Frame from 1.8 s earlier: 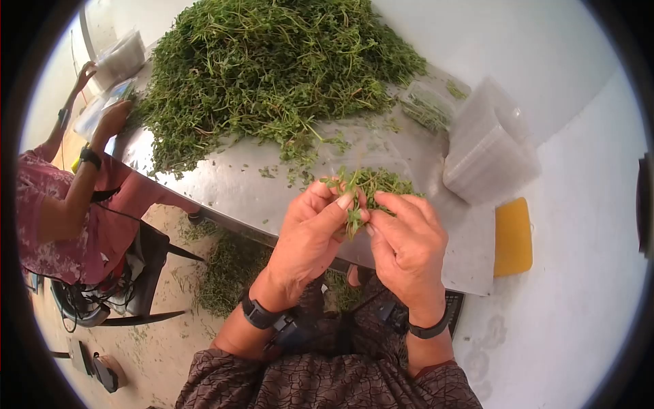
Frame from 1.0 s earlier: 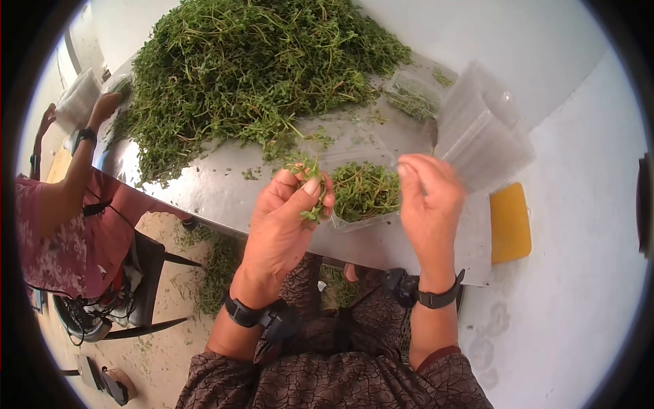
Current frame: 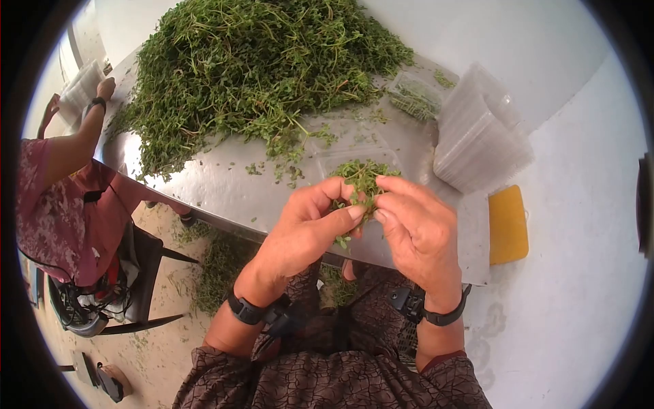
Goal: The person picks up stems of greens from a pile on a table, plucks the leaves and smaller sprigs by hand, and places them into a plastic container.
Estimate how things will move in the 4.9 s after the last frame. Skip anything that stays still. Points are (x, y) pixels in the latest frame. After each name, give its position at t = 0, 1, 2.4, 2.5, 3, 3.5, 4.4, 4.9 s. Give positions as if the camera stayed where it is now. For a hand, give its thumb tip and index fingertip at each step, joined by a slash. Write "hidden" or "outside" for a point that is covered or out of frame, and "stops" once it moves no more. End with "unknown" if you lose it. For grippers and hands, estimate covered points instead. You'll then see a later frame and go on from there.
bunch of leafy green stems: hidden hidden (282, 121) (280, 123) (286, 120) (314, 141) (343, 205) (355, 225)
left hand: (360, 208)/(364, 208) (331, 199)/(351, 176) (274, 156)/(282, 136) (268, 157)/(276, 141) (263, 122)/(278, 122) (294, 134)/(309, 141) (310, 199)/(326, 206) (316, 237)/(329, 220)
right hand: (380, 214)/(381, 197) (410, 208)/(413, 190) (406, 204)/(402, 194) (410, 205)/(404, 198) (423, 213)/(414, 206) (411, 215)/(404, 204) (374, 202)/(359, 178) (367, 227)/(360, 223)

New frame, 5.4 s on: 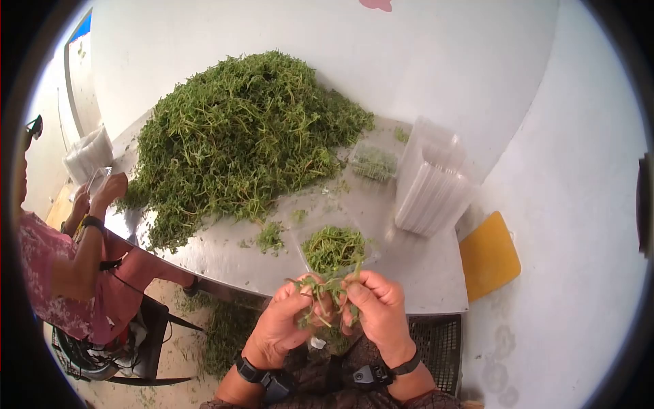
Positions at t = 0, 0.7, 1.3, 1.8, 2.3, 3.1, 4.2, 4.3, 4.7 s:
bunch of leafy green stems: (327, 297) (332, 300) (326, 303) (323, 299) (320, 300) (312, 307) (292, 272) (284, 259) (312, 245)
left hand: (307, 294)/(319, 282) (316, 295)/(319, 301) (322, 289)/(327, 291) (317, 282)/(321, 287) (299, 276)/(310, 277) (311, 294)/(321, 297) (285, 258)/(301, 260) (280, 245)/(294, 249) (318, 230)/(317, 224)
right hand: (350, 286)/(339, 287) (372, 279)/(359, 286) (345, 294)/(333, 293) (341, 300)/(331, 288) (365, 291)/(353, 291) (360, 289)/(352, 293) (342, 263)/(344, 242) (350, 257)/(352, 239) (352, 262)/(355, 253)

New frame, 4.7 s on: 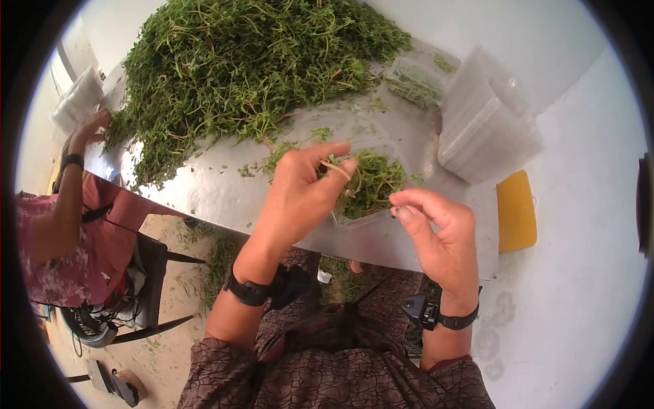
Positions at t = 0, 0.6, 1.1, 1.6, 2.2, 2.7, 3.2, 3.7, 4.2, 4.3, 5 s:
bunch of leafy green stems: (339, 179) (303, 194) (318, 226) (318, 233) (335, 247) (339, 259) (338, 271) (339, 268) (321, 257) (320, 254) (326, 249)
left hand: (351, 160)/(348, 151) (279, 155)/(304, 159) (307, 188)/(325, 188) (307, 203)/(323, 206) (345, 237)/(355, 218) (355, 255)/(361, 255) (349, 257)/(362, 256) (361, 261)/(373, 242) (329, 234)/(344, 234) (326, 232)/(341, 232) (321, 217)/(345, 224)
right hand: (397, 211)/(399, 198) (382, 220)/(385, 196) (332, 259)/(343, 229) (370, 249)/(369, 246) (375, 257)/(374, 248) (376, 258)/(371, 253) (376, 268)/(368, 256) (373, 266)/(368, 262) (411, 188)/(413, 174) (403, 182)/(404, 165) (342, 269)/(343, 235)

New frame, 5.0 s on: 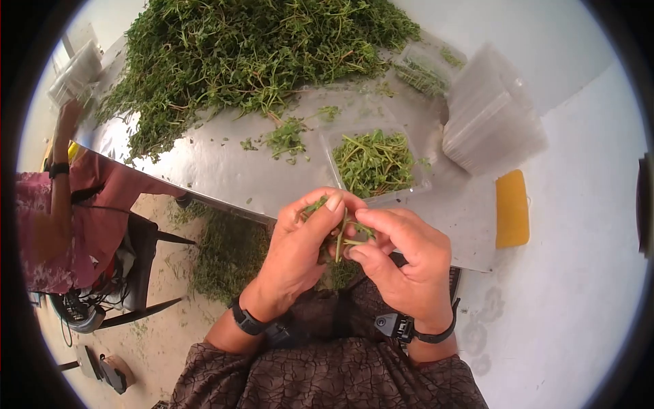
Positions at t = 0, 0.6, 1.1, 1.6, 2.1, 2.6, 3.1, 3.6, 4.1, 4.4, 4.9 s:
bunch of leafy green stems: (337, 227) (341, 225) (320, 209) (301, 197) (299, 194) (322, 232) (345, 254) (349, 238) (317, 169) (345, 154) (312, 160)
forked green sprig: hidden (370, 237) (394, 215) (388, 177) (378, 167) (386, 198) (386, 228) (388, 223) (419, 188) (403, 166) (379, 162)
left hand: (333, 193)/(356, 202) (345, 212)/(360, 214) (335, 203)/(351, 197) (318, 189)/(331, 186) (315, 186)/(329, 183) (336, 206)/(350, 182) (350, 247)/(366, 235) (349, 239)/(358, 228) (338, 162)/(332, 162) (350, 147)/(352, 140) (317, 152)/(323, 142)
right hand: (353, 249)/(358, 212) (386, 233)/(388, 227) (423, 214)/(418, 208) (411, 169)/(407, 165) (393, 161)/(396, 154) (405, 190)/(405, 184) (411, 212)/(408, 205) (409, 218)/(409, 212) (442, 190)/(445, 183) (428, 164)/(429, 156) (395, 164)/(391, 155)

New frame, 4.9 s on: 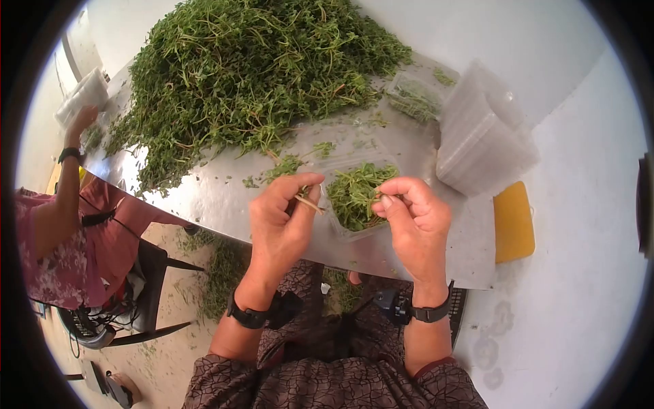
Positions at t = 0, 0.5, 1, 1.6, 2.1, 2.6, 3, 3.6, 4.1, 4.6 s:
bunch of leafy green stems: (307, 197) (330, 218) (345, 221) (335, 231) (315, 226) (298, 222) (304, 218) (331, 221) (329, 219) (328, 232)
left hand: (311, 189)/(316, 180) (335, 213)/(342, 182) (339, 214)/(343, 204) (337, 219)/(344, 198) (334, 216)/(331, 197) (313, 203)/(316, 196) (315, 201)/(319, 185) (335, 207)/(338, 189) (330, 207)/(327, 199) (335, 222)/(335, 202)
right hand: (384, 196)/(379, 188) (396, 196)/(391, 188) (413, 205)/(403, 195) (405, 216)/(409, 199) (414, 209)/(418, 192) (391, 210)/(395, 196) (376, 203)/(379, 175) (368, 208)/(366, 173) (378, 206)/(381, 179) (389, 216)/(396, 190)

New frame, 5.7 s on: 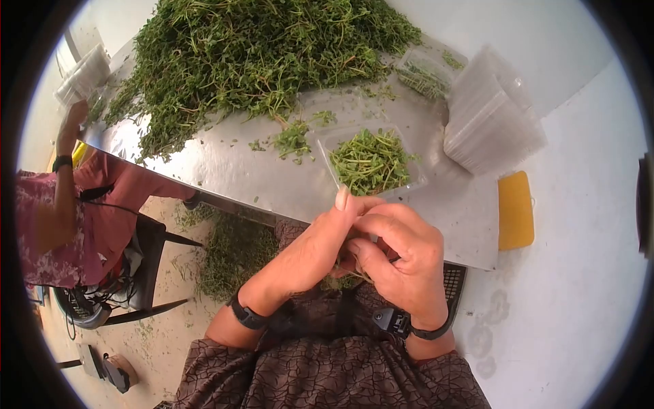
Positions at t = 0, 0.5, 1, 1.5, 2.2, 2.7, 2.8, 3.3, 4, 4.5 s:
bunch of leafy green stems: (349, 266) (376, 229) (356, 222) (365, 241) (375, 155) hidden hidden hidden hidden hidden
left hand: (347, 180)/(386, 211) (370, 219)/(383, 215) (354, 211)/(366, 220) (363, 230)/(369, 240) (366, 157)/(374, 144) (360, 184)/(387, 152) (355, 189)/(377, 159) (357, 216)/(368, 189) (337, 196)/(344, 179) (289, 158)/(297, 143)
right hand: (356, 241)/(353, 218) (383, 218)/(383, 215) (405, 228)/(412, 215) (382, 244)/(381, 225) (408, 226)/(416, 216) (415, 220)/(421, 209) (414, 216)/(423, 198) (401, 202)/(402, 187) (399, 194)/(404, 178) (408, 200)/(414, 183)

